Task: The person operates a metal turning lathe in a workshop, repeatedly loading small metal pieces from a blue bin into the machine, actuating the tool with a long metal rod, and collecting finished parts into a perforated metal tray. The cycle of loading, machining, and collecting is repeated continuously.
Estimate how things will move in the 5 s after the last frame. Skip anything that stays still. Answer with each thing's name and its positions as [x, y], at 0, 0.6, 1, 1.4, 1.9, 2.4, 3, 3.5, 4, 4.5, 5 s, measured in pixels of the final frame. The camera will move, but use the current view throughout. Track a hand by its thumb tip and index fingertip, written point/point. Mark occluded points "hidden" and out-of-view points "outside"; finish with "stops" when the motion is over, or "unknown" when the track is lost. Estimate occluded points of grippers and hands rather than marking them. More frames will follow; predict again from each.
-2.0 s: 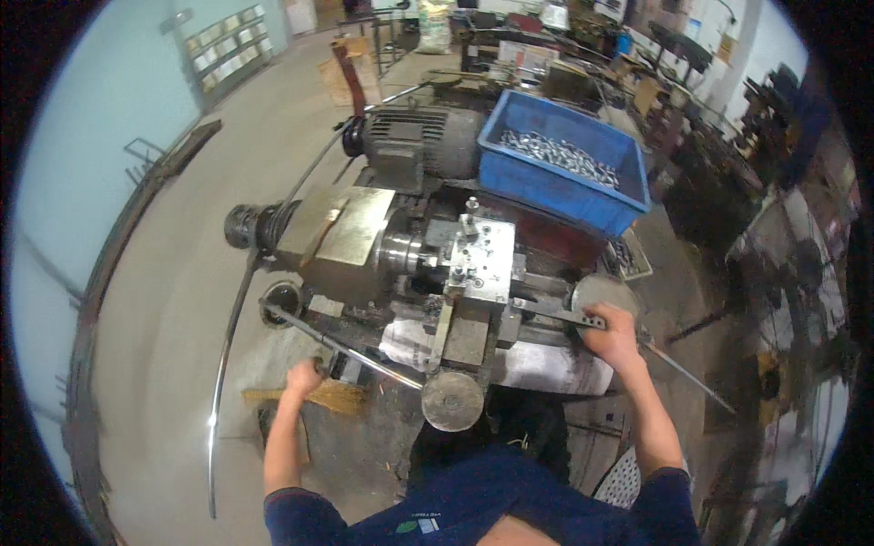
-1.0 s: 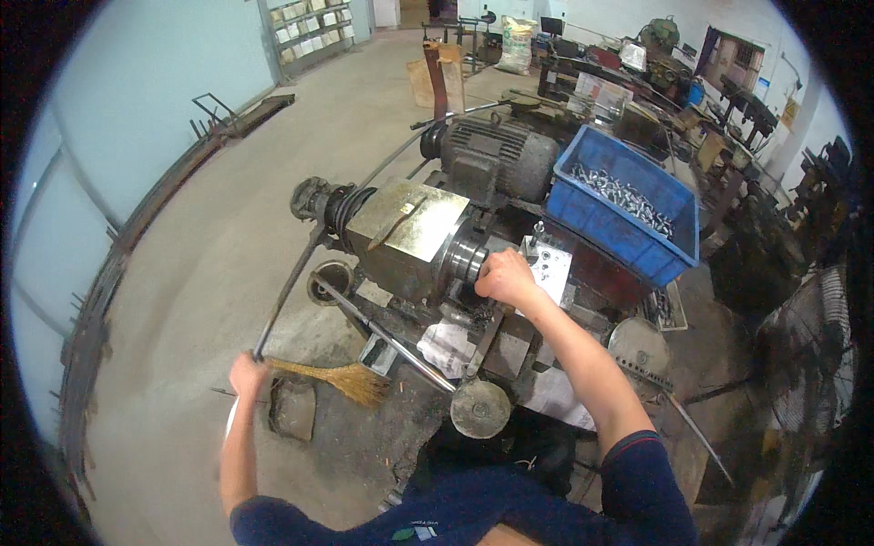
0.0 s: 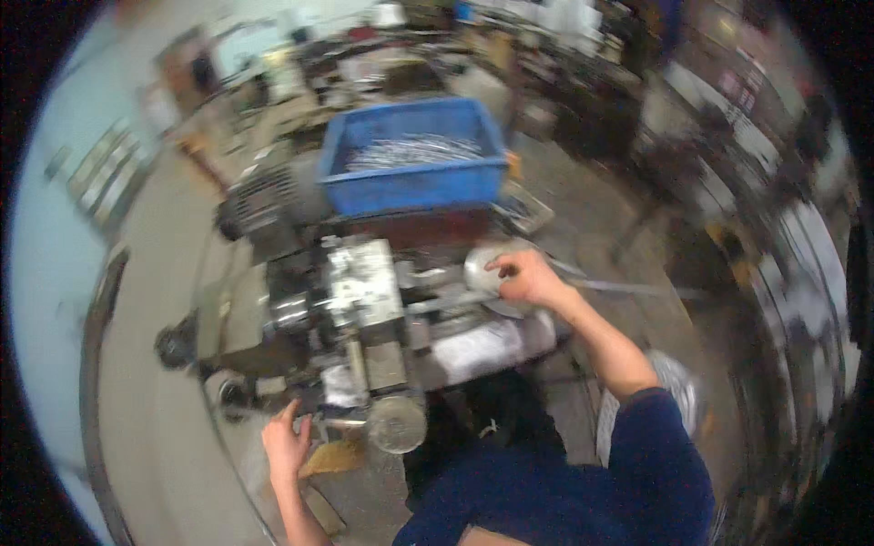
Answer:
long curved steel clamping lever: [235, 464] [235, 464] [235, 464] [235, 464] [235, 464] [232, 482] [203, 479] [214, 477] stops
steel feed lever with large disc: [628, 288] [628, 288] [628, 288] [628, 288] [628, 288] [628, 288] [628, 288] [628, 288] [631, 285] [586, 356] [567, 362]
small shiny metal sleeve: hidden hidden [607, 369] [409, 375] [373, 372] [319, 307] stops
left hand: [307, 420]/[295, 404] [324, 394]/[318, 390] [324, 393]/[323, 388] [396, 372]/[424, 385] [369, 369]/[374, 397] [238, 479]/[230, 480] [211, 513]/[208, 513] [283, 447]/[274, 442] [290, 441]/[284, 430] [261, 408]/[268, 412] [261, 409]/[269, 415]
right hand: [506, 287]/[493, 267] [644, 411]/[648, 415] [616, 379]/[611, 373] [444, 404]/[414, 391] [405, 396]/[382, 384] [336, 320]/[334, 312] [324, 315]/[331, 308] [401, 299]/[390, 286] [623, 296]/[624, 277] [606, 394]/[611, 388] [583, 412]/[583, 405]

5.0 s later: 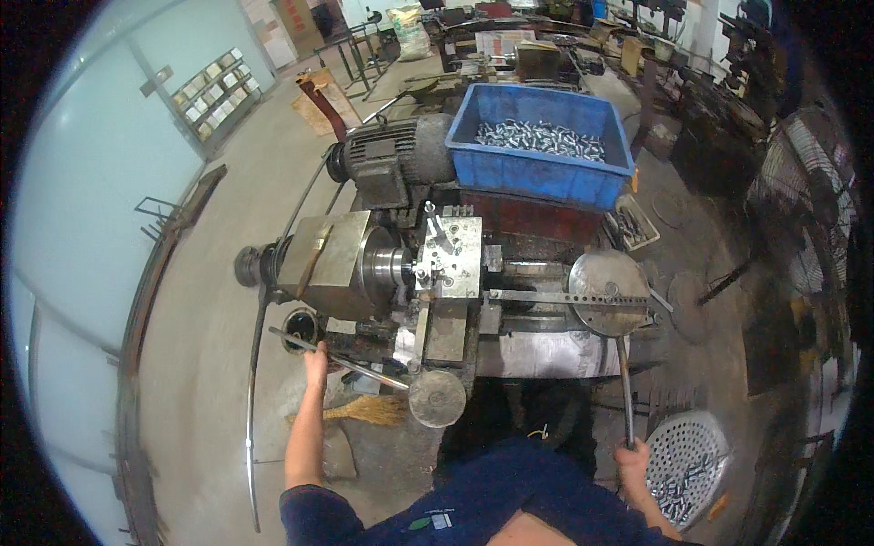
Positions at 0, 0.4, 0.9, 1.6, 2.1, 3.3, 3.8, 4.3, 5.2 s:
long curved steel clamping lever: [251, 389] [251, 389] [251, 389] [251, 389] [258, 397] [284, 385] [274, 365] hidden hidden
steel feed lever with large disc: [627, 396] [689, 357] [712, 354] stops
shiny metal tool block carriage: [451, 257] [458, 259] [468, 252] stops
small shiny metal sleeve: [412, 268] [412, 268] [412, 268] [412, 268] [418, 267] [417, 262] [503, 259] hidden hidden
left hand: [324, 342]/[329, 349] [327, 342]/[334, 352] [366, 380]/[353, 379] [350, 389]/[341, 383] [257, 412]/[252, 415] [296, 421]/[285, 425] [299, 407]/[282, 394] [371, 391]/[378, 359] outside
right hand: [620, 450]/[623, 444] [700, 379]/[709, 370] [685, 371]/[705, 341] [650, 314]/[652, 287] [429, 278]/[424, 266] [427, 271]/[432, 259] [513, 274]/[501, 250] [708, 422]/[714, 414] [685, 448]/[692, 444]

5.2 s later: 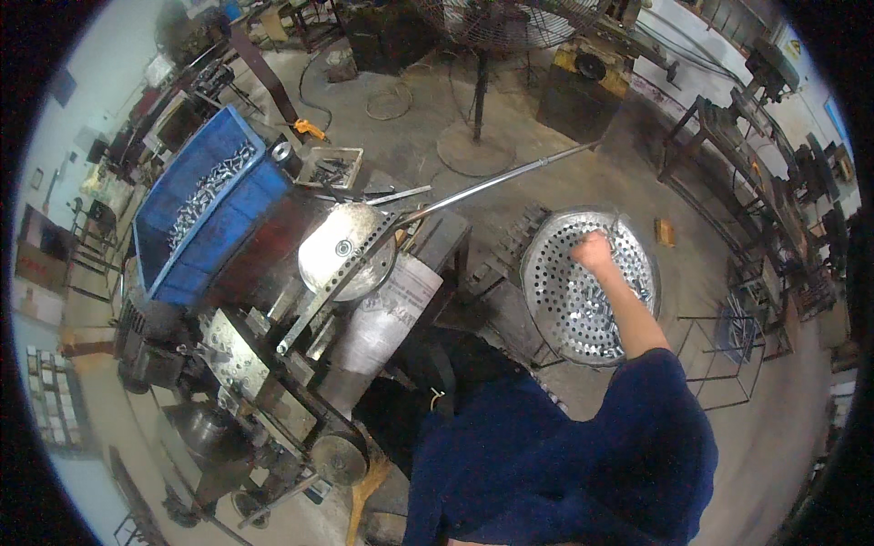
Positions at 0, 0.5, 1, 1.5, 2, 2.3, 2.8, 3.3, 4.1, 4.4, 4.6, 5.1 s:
steel feed lever with large disc: [508, 175] [508, 175] [508, 175] [508, 175] [508, 175] [508, 175] [508, 175] [508, 175] [510, 185] [487, 260] [471, 284] [490, 257]
shiny metal tool block carriage: [234, 354] [234, 354] [234, 354] [234, 354] [234, 354] [234, 354] [234, 354] [234, 354] [267, 320] [237, 364] [233, 365] [230, 369]
small shiny metal sleeve: hidden [393, 295] [288, 448] [289, 450] [210, 431] [209, 429] [207, 425] stops
right hand: [575, 254]/[578, 244] [421, 323]/[399, 300] [341, 463]/[314, 452] [335, 447]/[318, 440] [242, 419]/[231, 413] [240, 399]/[238, 387] [234, 409]/[231, 400] [251, 392]/[239, 387] [533, 195]/[536, 184] [539, 285]/[544, 281] [527, 318]/[527, 319] [538, 276]/[536, 266]

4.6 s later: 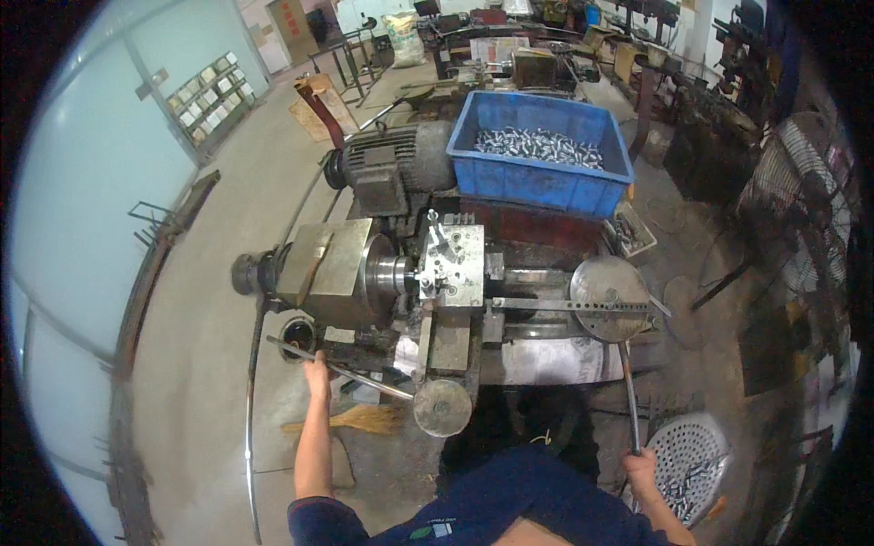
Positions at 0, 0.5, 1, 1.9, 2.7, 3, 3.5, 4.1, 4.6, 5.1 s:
long curved steel clamping lever: [251, 396] [251, 396] [251, 396] [251, 396] [254, 397] [272, 393] [270, 371] [278, 344] stops
steel feed lever with large disc: [631, 400] [654, 397] [712, 355] stops
small shiny metal sleeve: [411, 276] [411, 276] [411, 276] [411, 276] [404, 276] [416, 271] [585, 251] hidden hidden hidden
left hand: [322, 350]/[326, 352] [320, 349]/[326, 359] [343, 381]/[331, 380] [322, 384]/[315, 376] [258, 417]/[254, 433] [296, 428]/[283, 435] [281, 396]/[280, 398] [278, 389]/[280, 389] [276, 396]/[275, 400] [328, 384]/[320, 369]
right hand: [630, 456]/[627, 457] [660, 439]/[665, 432] [661, 379]/[676, 351] [554, 300]/[546, 280] [417, 295]/[418, 285] [431, 278]/[437, 267] [589, 270]/[581, 243] [679, 476]/[681, 477] [654, 471]/[660, 471] [634, 428]/[636, 421]

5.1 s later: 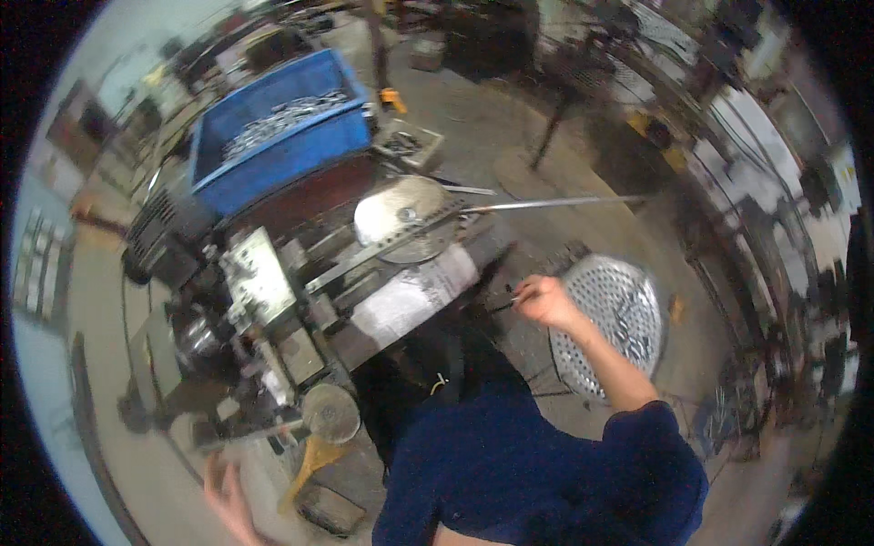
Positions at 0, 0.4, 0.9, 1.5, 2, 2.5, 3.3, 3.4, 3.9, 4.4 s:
long curved steel clamping lever: [187, 454] [187, 454] [187, 454] [234, 503] [206, 507] stops
steel feed lever with large disc: [567, 202] [567, 202] [567, 202] [567, 202] [567, 202] [567, 202] [530, 269] [517, 285] [501, 294] [558, 202]
small shiny metal sleeve: [516, 291] [340, 364] [301, 373] [233, 314] [229, 317] stops
left hand: [232, 463]/[219, 453] [337, 361]/[356, 367] [303, 379]/[302, 377] [278, 528]/[280, 536] [230, 543]/[227, 543] [293, 446]/[282, 442] [222, 432]/[233, 434] [225, 431]/[229, 430] [223, 431]/[233, 435] [236, 446]/[241, 445]
right hand: [524, 316]/[522, 308] [380, 391]/[351, 378] [338, 378]/[316, 375] [249, 320]/[243, 316] [247, 316]/[245, 311] [346, 275]/[327, 263] [562, 303]/[568, 293] [547, 328]/[552, 320] [537, 339]/[538, 332] [540, 224]/[540, 190]

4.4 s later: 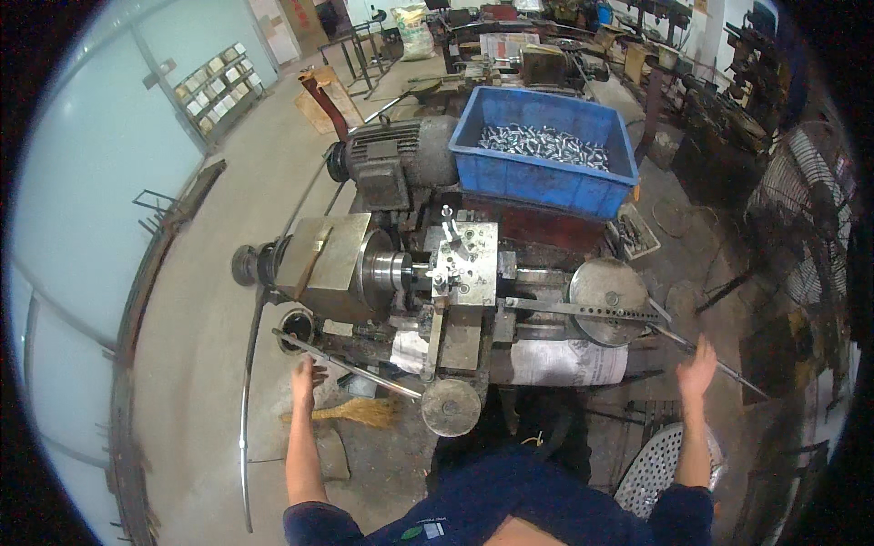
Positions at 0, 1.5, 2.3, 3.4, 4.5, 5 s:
long curved steel clamping lever: [246, 386] [243, 390] [272, 391] [338, 351] stops
left hand: [318, 358]/[319, 360] [250, 415]/[242, 419] [293, 426]/[283, 432] [382, 345]/[377, 339] [385, 347]/[383, 341] [496, 368]/[514, 391]
right hand: [686, 368]/[704, 340] [431, 288]/[430, 282] [426, 284]/[429, 272] [700, 464]/[704, 462] [664, 449]/[667, 443] [528, 410]/[510, 386]

